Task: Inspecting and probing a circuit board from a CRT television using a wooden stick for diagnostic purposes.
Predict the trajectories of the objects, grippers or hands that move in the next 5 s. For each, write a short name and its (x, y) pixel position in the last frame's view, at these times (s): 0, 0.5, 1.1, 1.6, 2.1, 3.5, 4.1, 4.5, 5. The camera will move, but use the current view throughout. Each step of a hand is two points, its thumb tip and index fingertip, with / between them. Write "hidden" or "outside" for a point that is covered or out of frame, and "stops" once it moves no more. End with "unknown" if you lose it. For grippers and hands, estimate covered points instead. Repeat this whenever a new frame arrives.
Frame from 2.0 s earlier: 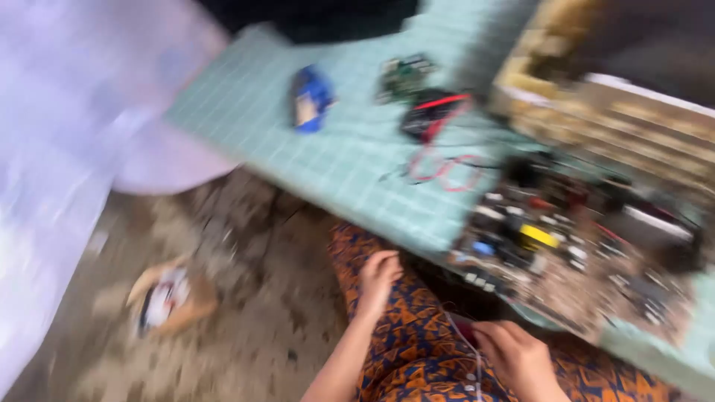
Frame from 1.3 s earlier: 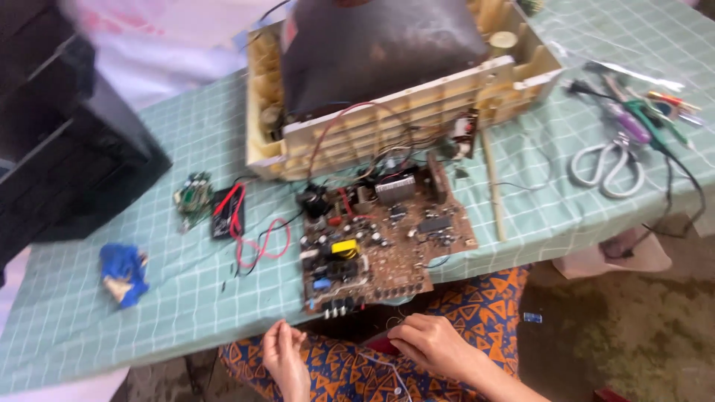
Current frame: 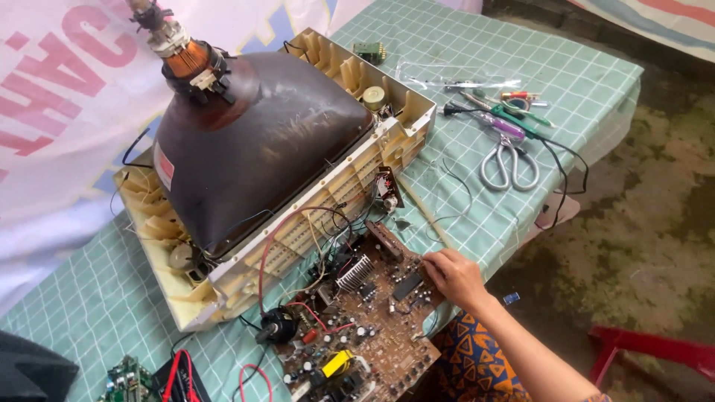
small wired CRT neck board: (387, 189) (387, 189) (387, 189) (392, 190) (397, 185) outside (306, 325) (314, 254) (311, 252)
right hand: (428, 260)/(427, 258) (424, 268)/(425, 268) (423, 266)/(423, 262) (403, 201)/(411, 179) (402, 193)/(400, 183) (385, 382)/(372, 373) (401, 338)/(388, 328) (402, 335)/(391, 329) (397, 333)/(389, 330)

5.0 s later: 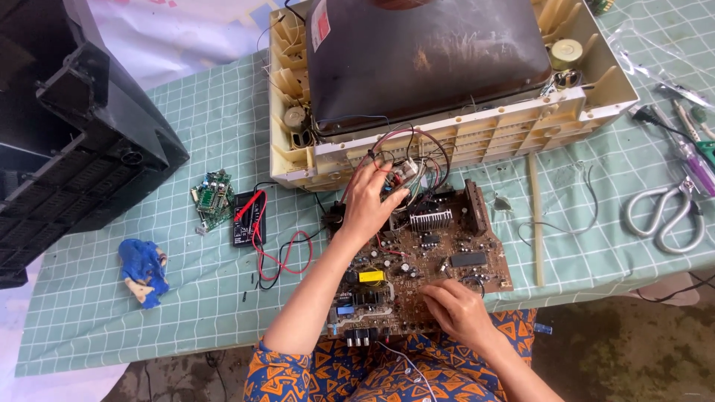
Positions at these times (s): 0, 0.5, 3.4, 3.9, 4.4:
long pale glue stick: (537, 220) (537, 220) (537, 220) (630, 181) hidden
small wired CRT neck board: (400, 179) (385, 192) stops
left hand: (405, 189)/(388, 163) (381, 216)/(373, 190) unknown
right hand: (428, 296)/(423, 289) (433, 290)/(428, 284) (559, 197)/(558, 195) (506, 215)/(515, 220) (604, 169)/(610, 167)

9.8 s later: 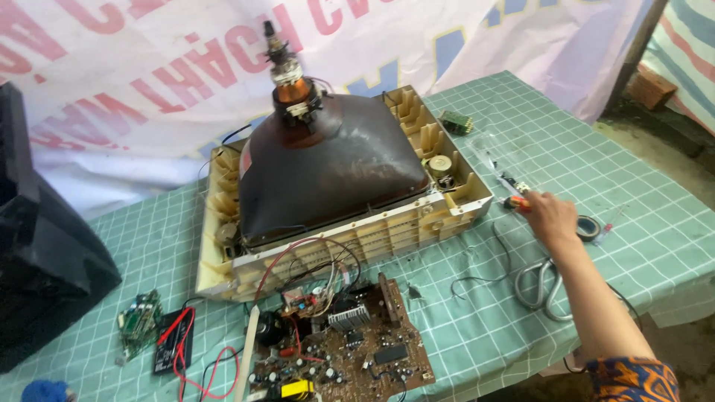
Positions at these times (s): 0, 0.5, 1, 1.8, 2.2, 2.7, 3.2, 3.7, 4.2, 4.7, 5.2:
long pale glue stick: hidden hidden (293, 367) outside outside outside outside outside outside outside outside
orange lighter: (517, 203) (512, 268) (409, 356) (350, 368) (366, 362) (354, 382) (306, 379) (295, 379) (296, 387) (293, 370) (270, 352)
right hand: (520, 209)/(529, 201) (499, 278)/(498, 264) (388, 366)/(376, 348) (335, 370)/(323, 374) (345, 365)/(334, 361) (327, 380)/(319, 378) (305, 395)/(290, 373) (285, 397)/(282, 383) (291, 400)/(290, 387) (291, 353)/(295, 383) (263, 368)/(272, 349)

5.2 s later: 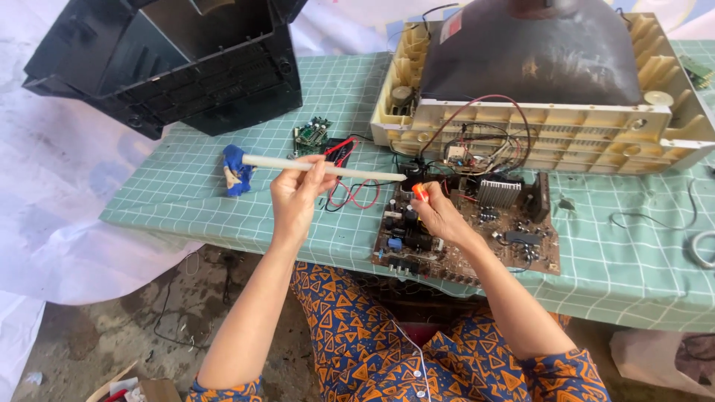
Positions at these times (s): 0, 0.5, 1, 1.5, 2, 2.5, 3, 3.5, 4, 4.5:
long pale glue stick: (324, 169) (322, 138) (327, 129) (325, 127) (319, 126) (311, 125) (322, 138) (322, 142) (318, 135) (318, 133)
orange lighter: (420, 194) (423, 174) (418, 171) (409, 179) (406, 177) (407, 167) (416, 165) stops
left hand: (320, 162)/(324, 157) (321, 131)/(323, 128) (326, 121)/(327, 118) (324, 119)/(326, 116) (320, 117)/(320, 115) (309, 118)/(310, 112) (303, 134)/(305, 128) (302, 136)/(304, 133) (298, 131)/(300, 126) (300, 127)/(301, 122)
right hand: (413, 201)/(419, 196) (421, 177)/(410, 178) (417, 151)/(413, 185) (407, 156)/(409, 189) (405, 158)/(406, 190) (411, 145)/(405, 182) (417, 138)/(411, 175) stops

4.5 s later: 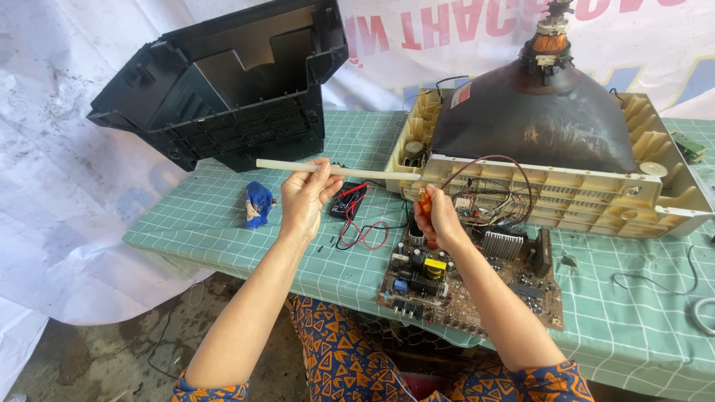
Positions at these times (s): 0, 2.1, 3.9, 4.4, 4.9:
long pale glue stick: (338, 171) (318, 169) (327, 161) (317, 170) (313, 184)
left hand: (324, 164)/(325, 161) (310, 166)/(309, 161) (319, 154)/(316, 152) (311, 164)/(308, 162) (315, 180)/(312, 177)

